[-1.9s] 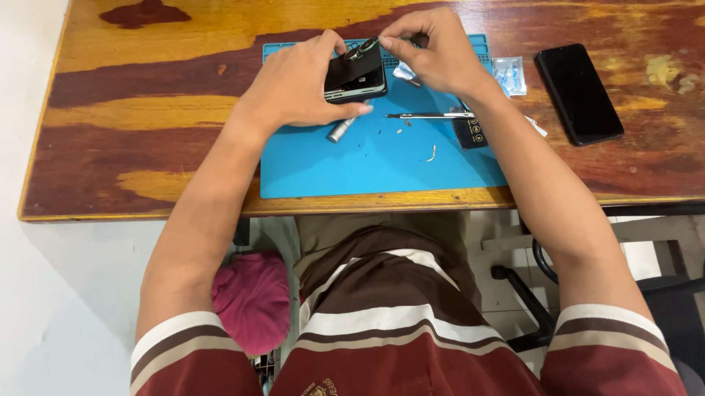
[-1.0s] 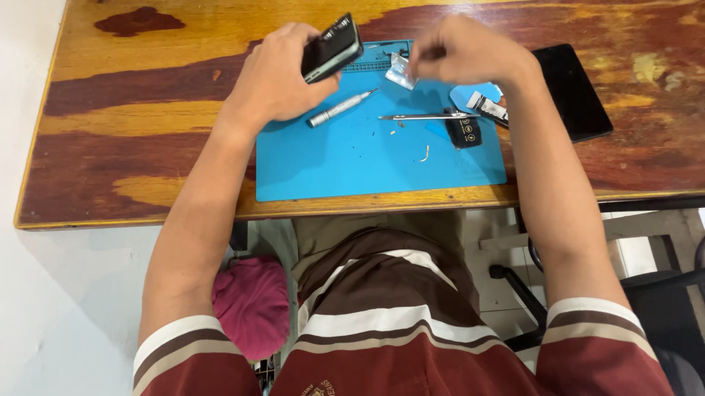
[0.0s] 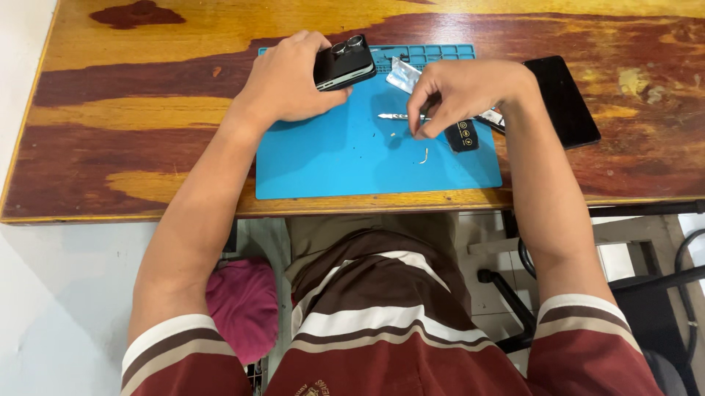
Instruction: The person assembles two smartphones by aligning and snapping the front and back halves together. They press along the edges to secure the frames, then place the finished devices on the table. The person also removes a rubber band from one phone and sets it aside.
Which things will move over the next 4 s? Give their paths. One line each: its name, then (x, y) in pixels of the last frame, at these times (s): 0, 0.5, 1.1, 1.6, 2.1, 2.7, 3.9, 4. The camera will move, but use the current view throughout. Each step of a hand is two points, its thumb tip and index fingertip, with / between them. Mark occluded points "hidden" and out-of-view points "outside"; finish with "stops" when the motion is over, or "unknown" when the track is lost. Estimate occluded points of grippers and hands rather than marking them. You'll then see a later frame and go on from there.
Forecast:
phone back cover with silver frame: (339, 62) (342, 66) (341, 73) (349, 72) (351, 73) (349, 73) (283, 45) (296, 43)
phone body with screen and exposed battery: (348, 81) (351, 85) (351, 92) (358, 92) (360, 92) (355, 93) (313, 36) (325, 46)
thin white adhesive scrap: (425, 156) (425, 156) (415, 149) (391, 136) hidden hidden hidden hidden
left hand: (343, 93)/(326, 52) (345, 98)/(328, 53) (344, 103)/(328, 57) (351, 105)/(335, 55) (353, 104)/(335, 55) (352, 105)/(335, 57) outside/(339, 21) outside/(353, 35)
right hand: (425, 139)/(418, 138) (445, 141)/(443, 129) (426, 159)/(427, 152) (405, 140)/(401, 133) (464, 88)/(463, 81) (525, 90)/(538, 83) (466, 57)/(472, 52) (502, 56)/(527, 59)

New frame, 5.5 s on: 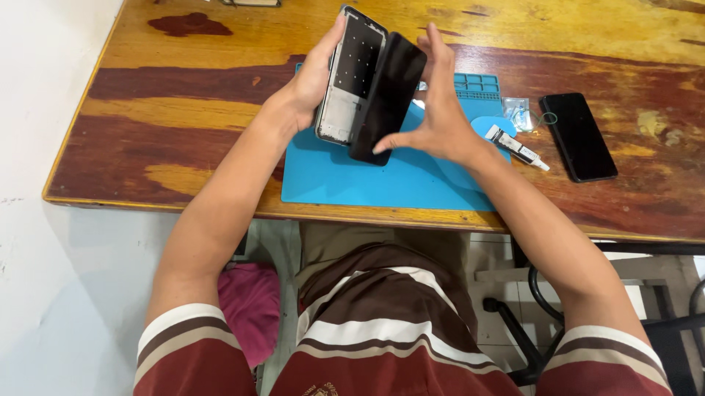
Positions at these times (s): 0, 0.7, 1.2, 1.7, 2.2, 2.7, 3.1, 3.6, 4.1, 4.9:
phone back cover with silver frame: (348, 77) (311, 62) (299, 70) (300, 79) (303, 73) stops
phone body with screen and exposed battery: (388, 99) (418, 86) (482, 83) (480, 92) (388, 158) (379, 156) (380, 159) (380, 159) (376, 159) (371, 154)
silver precision screwdriver: (364, 101) (364, 101) (364, 101) (364, 101) (364, 101) (370, 92) (384, 91) (492, 23) (469, 52) (438, 93)
left hand: (339, 19)/(390, 51) (310, 10)/(341, 31) (306, 20)/(301, 31) (311, 45)/(274, 49) (365, 53)/(356, 23) (372, 101)/(362, 73) (376, 97)/(372, 86) (374, 156)/(379, 101) (382, 188)/(379, 133) (379, 149)/(372, 114)
right hand: (377, 148)/(435, 25) (421, 72)/(414, 70) (544, 47)/(464, 85) (530, 63)/(447, 83) (379, 124)/(366, 136) (383, 189)/(367, 125) (382, 123)/(388, 66) (463, 37)/(460, 39) (437, 64)/(456, 34) (419, 104)/(430, 65)

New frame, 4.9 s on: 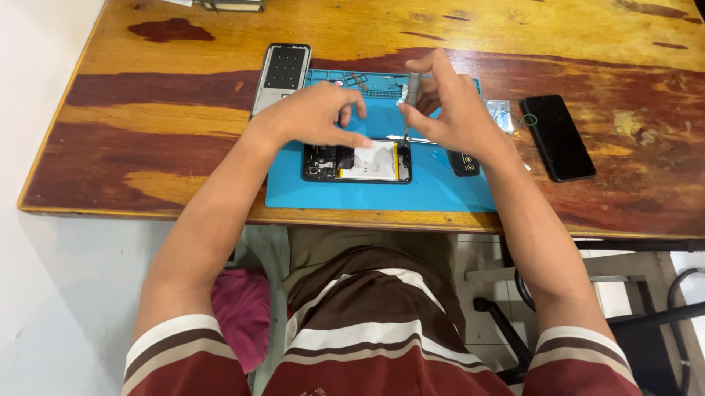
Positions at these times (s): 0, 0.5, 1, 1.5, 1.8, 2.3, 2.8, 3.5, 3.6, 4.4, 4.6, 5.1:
silver precision screwdriver: (412, 97) (421, 109) (416, 111) (417, 104) (408, 106) (407, 108) (413, 108) (415, 120) (415, 120) (426, 110) (427, 110) (424, 119)
left hand: (364, 152)/(357, 118) (375, 124)/(367, 101) (385, 97)/(383, 89) (394, 112)/(399, 104) (393, 122)/(405, 107) (415, 123)/(413, 113) (419, 127)/(422, 113) (402, 80)/(402, 109) (403, 91)/(405, 107) (396, 138)/(401, 123) (405, 147)/(408, 129) (385, 122)/(386, 118)
right hand: (402, 107)/(412, 69) (400, 109)/(428, 85) (405, 113)/(424, 88) (405, 111)/(420, 84) (402, 114)/(413, 85) (414, 96)/(422, 89) (418, 93)/(428, 87) (418, 99)/(430, 94) (417, 97)/(431, 94) (431, 88)/(444, 84) (436, 85)/(449, 81) (431, 91)/(443, 91)

